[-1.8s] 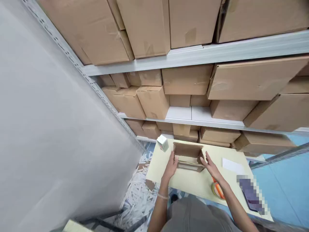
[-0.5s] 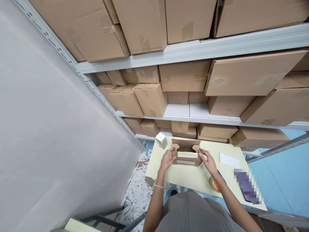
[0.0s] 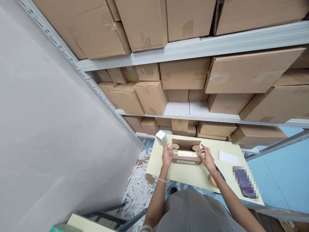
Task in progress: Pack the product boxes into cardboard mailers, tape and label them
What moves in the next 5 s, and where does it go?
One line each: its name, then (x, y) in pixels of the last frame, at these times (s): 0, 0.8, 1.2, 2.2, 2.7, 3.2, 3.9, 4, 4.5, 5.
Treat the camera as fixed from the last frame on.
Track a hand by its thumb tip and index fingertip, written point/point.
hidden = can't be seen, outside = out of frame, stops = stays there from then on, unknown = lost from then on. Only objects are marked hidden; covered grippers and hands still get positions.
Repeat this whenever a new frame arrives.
small brown cardboard mailer: (186, 152) (186, 152) (186, 151) (187, 151) (187, 154) (187, 159) stops
orange and blue tape dispenser: (216, 177) (216, 177) (216, 177) (217, 171) (199, 145) (188, 156) stops
left hand: (172, 151)/(169, 144) (176, 153)/(179, 145) (189, 155)/(188, 145) (188, 153)/(188, 145) (187, 156)/(187, 147) (182, 151)/(183, 147) (179, 143)/(179, 147) (181, 144)/(179, 147) stops
right hand: (199, 153)/(201, 145) (196, 156)/(194, 147) (201, 160)/(201, 151) (215, 178)/(215, 175) (206, 137)/(206, 143) (194, 143)/(201, 150) (192, 144)/(201, 149) stops

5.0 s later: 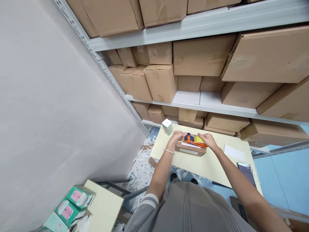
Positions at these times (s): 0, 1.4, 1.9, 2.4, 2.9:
right hand: (197, 134)/(205, 141) (203, 145)/(204, 144) (195, 145)/(195, 142) (198, 142)/(197, 139) (198, 142)/(198, 138)

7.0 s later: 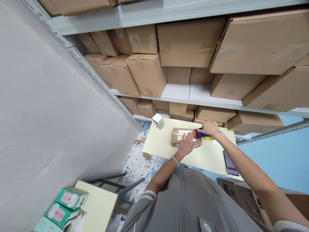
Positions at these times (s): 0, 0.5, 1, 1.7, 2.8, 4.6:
orange and blue tape dispenser: (204, 134) (211, 140) (220, 142) (218, 147) (213, 142) (214, 157)
left hand: (198, 146)/(195, 134) (194, 149)/(195, 136) (195, 149)/(196, 137) (216, 151)/(220, 139) (208, 143)/(207, 135) (181, 145)/(191, 132)
right hand: (196, 130)/(203, 130) (209, 135)/(220, 140) (220, 137)/(228, 142) (215, 137)/(213, 140) unknown

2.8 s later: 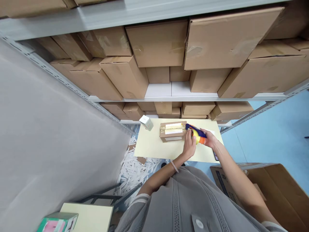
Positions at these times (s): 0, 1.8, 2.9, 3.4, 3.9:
orange and blue tape dispenser: (196, 134) (200, 148) hidden (197, 141) (199, 143)
left hand: (193, 135)/(192, 128) (170, 142)/(178, 128) (173, 139)/(180, 127) (173, 139)/(179, 127) (175, 138)/(174, 125)

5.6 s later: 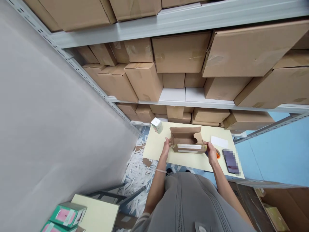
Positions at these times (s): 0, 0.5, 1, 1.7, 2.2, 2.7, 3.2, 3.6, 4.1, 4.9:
small brown cardboard mailer: hidden (185, 148) (180, 156) (138, 205) outside outside outside outside outside outside

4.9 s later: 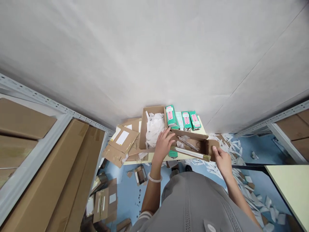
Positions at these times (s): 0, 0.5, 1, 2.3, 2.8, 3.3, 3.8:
small brown cardboard mailer: (189, 145) (204, 156) (250, 195) outside outside outside outside
piece of white packing material: (186, 142) (203, 152) (251, 192) outside outside outside outside
left hand: (173, 140)/(176, 135) (190, 156)/(195, 139) (230, 198)/(240, 166) outside outside outside outside
right hand: (213, 147)/(214, 157) (231, 165)/(228, 172) outside/(287, 229) outside outside outside outside

